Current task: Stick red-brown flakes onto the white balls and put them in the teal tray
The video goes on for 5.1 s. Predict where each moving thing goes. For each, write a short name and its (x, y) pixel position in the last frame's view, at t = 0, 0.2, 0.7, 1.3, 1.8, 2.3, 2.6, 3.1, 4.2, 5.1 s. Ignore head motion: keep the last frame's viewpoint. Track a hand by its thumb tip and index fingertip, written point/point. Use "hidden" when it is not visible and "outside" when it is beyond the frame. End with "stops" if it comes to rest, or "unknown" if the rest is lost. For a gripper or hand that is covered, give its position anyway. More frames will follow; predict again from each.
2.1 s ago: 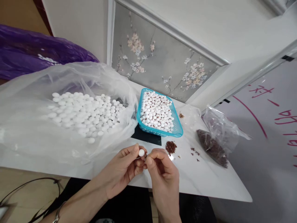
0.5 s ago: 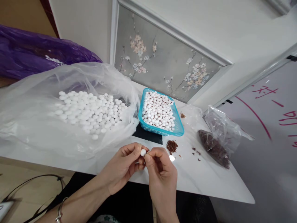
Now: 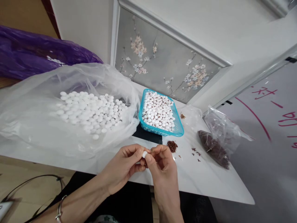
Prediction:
white ball: (145, 154) (145, 152) (146, 151) (151, 153) (149, 153) (156, 145) hidden hidden hidden hidden
white ball: hidden hidden hidden hidden hidden hidden hidden (111, 122) (149, 155) (151, 159)
red-brown flake: hidden hidden hidden hidden hidden hidden hidden (171, 155) (152, 159) hidden
left hand: (146, 147)/(149, 158) (146, 146)/(148, 157) (150, 151)/(150, 151) (153, 155)/(153, 148) (150, 153)/(153, 152) (161, 147)/(162, 139) (164, 120)/(164, 103) (107, 123)/(115, 123) (149, 151)/(151, 157) (153, 158)/(153, 157)
right hand: (148, 153)/(153, 154) (148, 151)/(153, 152) (156, 164)/(154, 170) (175, 155)/(173, 153) (173, 153)/(169, 155) (173, 154)/(169, 156) (171, 156)/(169, 157) (176, 157)/(173, 158) (156, 158)/(153, 164) (155, 157)/(156, 159)

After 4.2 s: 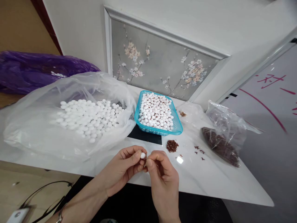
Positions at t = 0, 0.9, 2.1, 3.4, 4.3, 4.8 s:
left hand: (143, 151)/(145, 157) (146, 159)/(147, 158) (145, 156)/(150, 155) (147, 157)/(151, 158) (153, 132)/(156, 130) (122, 124)/(130, 119)
right hand: (150, 158)/(147, 165) (149, 157)/(150, 159) (152, 156)/(149, 160) (153, 157)/(150, 160) (175, 151)/(171, 147) (169, 154)/(167, 153)

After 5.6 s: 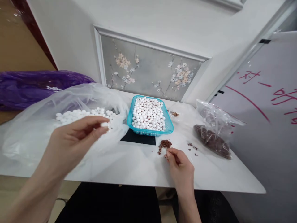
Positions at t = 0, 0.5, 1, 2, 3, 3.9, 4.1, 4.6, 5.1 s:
white ball: (105, 125) (140, 155) (140, 155) (138, 157) (139, 159) stops
red-brown flake: hidden hidden (148, 155) (141, 158) hidden (142, 160) stops
left hand: (108, 130)/(109, 124) (140, 154)/(143, 151) (139, 157)/(140, 151) (138, 156)/(139, 157) (140, 158)/(140, 158) (142, 161)/(144, 155) (142, 159)/(145, 156) stops
right hand: (169, 153)/(166, 151) (164, 154)/(160, 157) (152, 153)/(150, 155) (144, 156)/(143, 164) (142, 154)/(145, 154) (152, 154)/(147, 157) (150, 158)/(146, 159) (143, 164)/(142, 160) (157, 161)/(155, 157)

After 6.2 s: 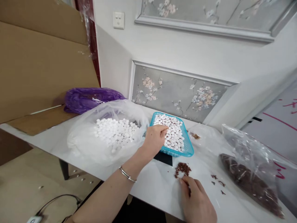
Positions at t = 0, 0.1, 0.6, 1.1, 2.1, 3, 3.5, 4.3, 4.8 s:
white ball: hidden hidden hidden (150, 158) (153, 168) (155, 169) (155, 168) stops
red-brown flake: hidden hidden hidden (168, 172) (156, 172) (155, 171) (154, 171) (153, 168) hidden
left hand: (166, 131)/(172, 130) (168, 135)/(172, 126) (117, 138)/(124, 138) (150, 157)/(153, 155) (153, 167)/(155, 166) (155, 170)/(156, 168) (154, 167)/(157, 167) (154, 167)/(157, 171) (154, 167)/(157, 168)
right hand: (186, 179)/(183, 180) (186, 179)/(182, 180) (189, 181)/(188, 182) (173, 178)/(169, 175) (158, 173)/(157, 176) (158, 174)/(157, 178) (160, 170)/(162, 167) (161, 176)/(157, 177) (165, 178)/(162, 178)

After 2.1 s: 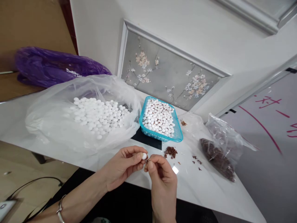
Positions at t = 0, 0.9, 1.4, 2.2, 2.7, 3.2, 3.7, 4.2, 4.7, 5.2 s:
white ball: (144, 156) (146, 158) (146, 156) (145, 156) (144, 156) (148, 157) (157, 152) hidden hidden hidden
left hand: (144, 155)/(146, 154) (147, 159)/(148, 156) (146, 156)/(149, 155) (146, 155)/(149, 159) (145, 155)/(149, 156) (145, 157)/(150, 153) (157, 155)/(161, 149) unknown
right hand: (150, 161)/(148, 164) (149, 162)/(148, 166) (152, 158)/(154, 154) (151, 163)/(147, 164) (155, 164)/(152, 163) (168, 160)/(163, 160) (170, 161)/(165, 163) (173, 162)/(170, 161) (171, 164)/(167, 163) (171, 163)/(168, 159)

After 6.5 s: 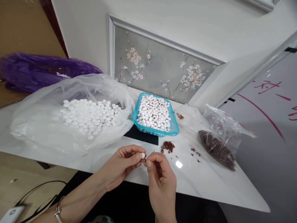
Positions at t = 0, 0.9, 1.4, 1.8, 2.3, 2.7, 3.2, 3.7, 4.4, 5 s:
red-brown flake: (145, 159) hidden hidden (143, 152) hidden hidden hidden hidden hidden hidden
red-brown flake: hidden hidden hidden hidden hidden hidden hidden hidden (157, 153) (137, 152)
left hand: (143, 155)/(143, 153) (144, 156)/(144, 152) (144, 152)/(146, 151) (142, 153)/(145, 148) (143, 155)/(146, 150) (142, 152)/(146, 148) (156, 122)/(161, 121) (111, 117)/(117, 116) (140, 149)/(142, 147) (135, 145)/(136, 155)
right hand: (150, 160)/(148, 164) (150, 158)/(147, 162) (149, 155)/(148, 157) (152, 158)/(151, 155) (150, 160)/(147, 157) (159, 159)/(157, 154) (165, 156)/(162, 157) (168, 158)/(167, 156) (163, 159)/(159, 155) (141, 155)/(137, 158)

